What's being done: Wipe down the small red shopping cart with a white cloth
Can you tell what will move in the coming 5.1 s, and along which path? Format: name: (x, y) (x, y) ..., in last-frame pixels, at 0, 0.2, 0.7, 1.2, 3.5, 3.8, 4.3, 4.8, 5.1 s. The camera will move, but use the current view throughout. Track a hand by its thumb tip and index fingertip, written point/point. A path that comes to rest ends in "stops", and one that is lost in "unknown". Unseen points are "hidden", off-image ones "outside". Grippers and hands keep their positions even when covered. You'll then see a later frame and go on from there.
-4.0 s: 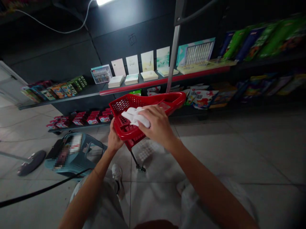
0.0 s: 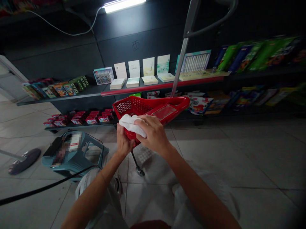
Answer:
white cloth: (132, 125) (148, 115) (192, 105) (148, 123) hidden (150, 129) (183, 110) (158, 108) (154, 109)
left hand: (135, 135)/(123, 124) (131, 133)/(127, 124) (133, 132)/(130, 124) (135, 132)/(132, 123) (131, 133)/(130, 123) (130, 133)/(129, 123) (131, 134)/(129, 123) (141, 138)/(135, 124) (147, 128)/(145, 126)
right hand: (137, 132)/(132, 125) (153, 121)/(151, 114) (187, 112)/(190, 109) (143, 126)/(145, 125) unknown

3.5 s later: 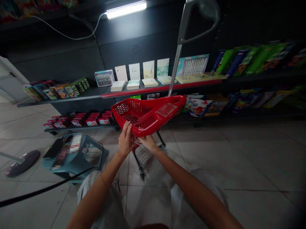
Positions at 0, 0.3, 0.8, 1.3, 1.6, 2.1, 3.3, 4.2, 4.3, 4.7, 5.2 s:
small red shopping cart: (142, 119) (142, 119) (142, 120) (143, 120) (143, 117) (141, 118) (139, 123) (138, 125) (137, 125) (143, 121) (145, 121)
white cloth: hidden (152, 130) (183, 112) (160, 110) (156, 111) (170, 105) (160, 123) (168, 100) (164, 104) (147, 113) (135, 86)
left hand: (132, 134)/(131, 124) (131, 135)/(131, 124) (132, 136)/(130, 125) (142, 139)/(137, 126) (149, 130)/(146, 127) (139, 128)/(141, 131) (97, 123)/(103, 124) (119, 124)/(124, 125) (116, 125)/(122, 124) (125, 135)/(131, 133) (112, 126)/(119, 128)

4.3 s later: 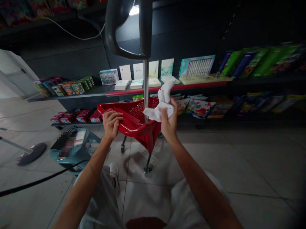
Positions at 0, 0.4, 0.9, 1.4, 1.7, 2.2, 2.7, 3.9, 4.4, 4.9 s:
small red shopping cart: (137, 123) (143, 119) (143, 119) (143, 118) (143, 117) (141, 117) (137, 118) stops
white cloth: (162, 104) (146, 112) (135, 87) (126, 113) (128, 118) (148, 119) (140, 123) (155, 123) (142, 113) (154, 120)
left hand: (118, 121)/(124, 121) (125, 131)/(130, 130) (114, 122)/(120, 124) (110, 118)/(115, 121) (108, 118)/(114, 120) (100, 114)/(108, 115) (119, 124)/(113, 118) (125, 128)/(119, 129) stops
right hand: (163, 111)/(168, 97) (151, 109)/(153, 98) (133, 97)/(139, 76) (127, 116)/(128, 112) (132, 120)/(130, 117) (155, 121)/(150, 116) (148, 124)/(141, 118) (157, 123)/(153, 116) (144, 116)/(142, 110) (158, 119)/(154, 117)

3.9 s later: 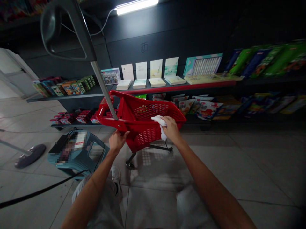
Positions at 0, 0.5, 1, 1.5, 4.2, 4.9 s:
white cloth: (161, 125) (149, 115) (161, 122) (173, 121) (163, 112) (152, 119)
right hand: (163, 125)/(159, 118) (150, 118)/(149, 112) (165, 122)/(160, 120) (176, 121)/(172, 119) (168, 115)/(166, 111) (156, 122)/(153, 119)

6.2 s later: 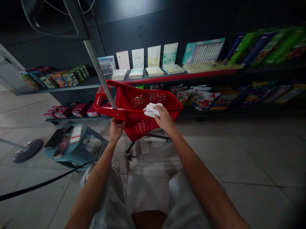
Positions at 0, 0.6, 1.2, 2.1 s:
white cloth: (152, 110) (164, 107) (137, 124) hidden
left hand: (125, 121)/(118, 119) (127, 124)/(124, 122) (129, 125)/(127, 123) (130, 127)/(128, 125)
right hand: (156, 115)/(152, 108) (165, 112)/(165, 107) (138, 131)/(133, 125) unknown

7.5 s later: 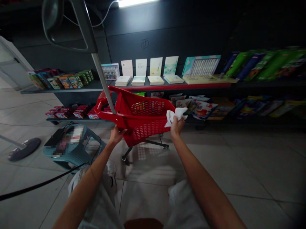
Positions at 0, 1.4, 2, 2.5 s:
small red shopping cart: (137, 118) (128, 120) stops
white cloth: (175, 116) (155, 119) stops
left hand: (126, 130)/(122, 126) (111, 130)/(106, 126) stops
right hand: (175, 117)/(176, 115) (154, 122)/(155, 118) (156, 125)/(154, 120) (156, 125)/(154, 120)

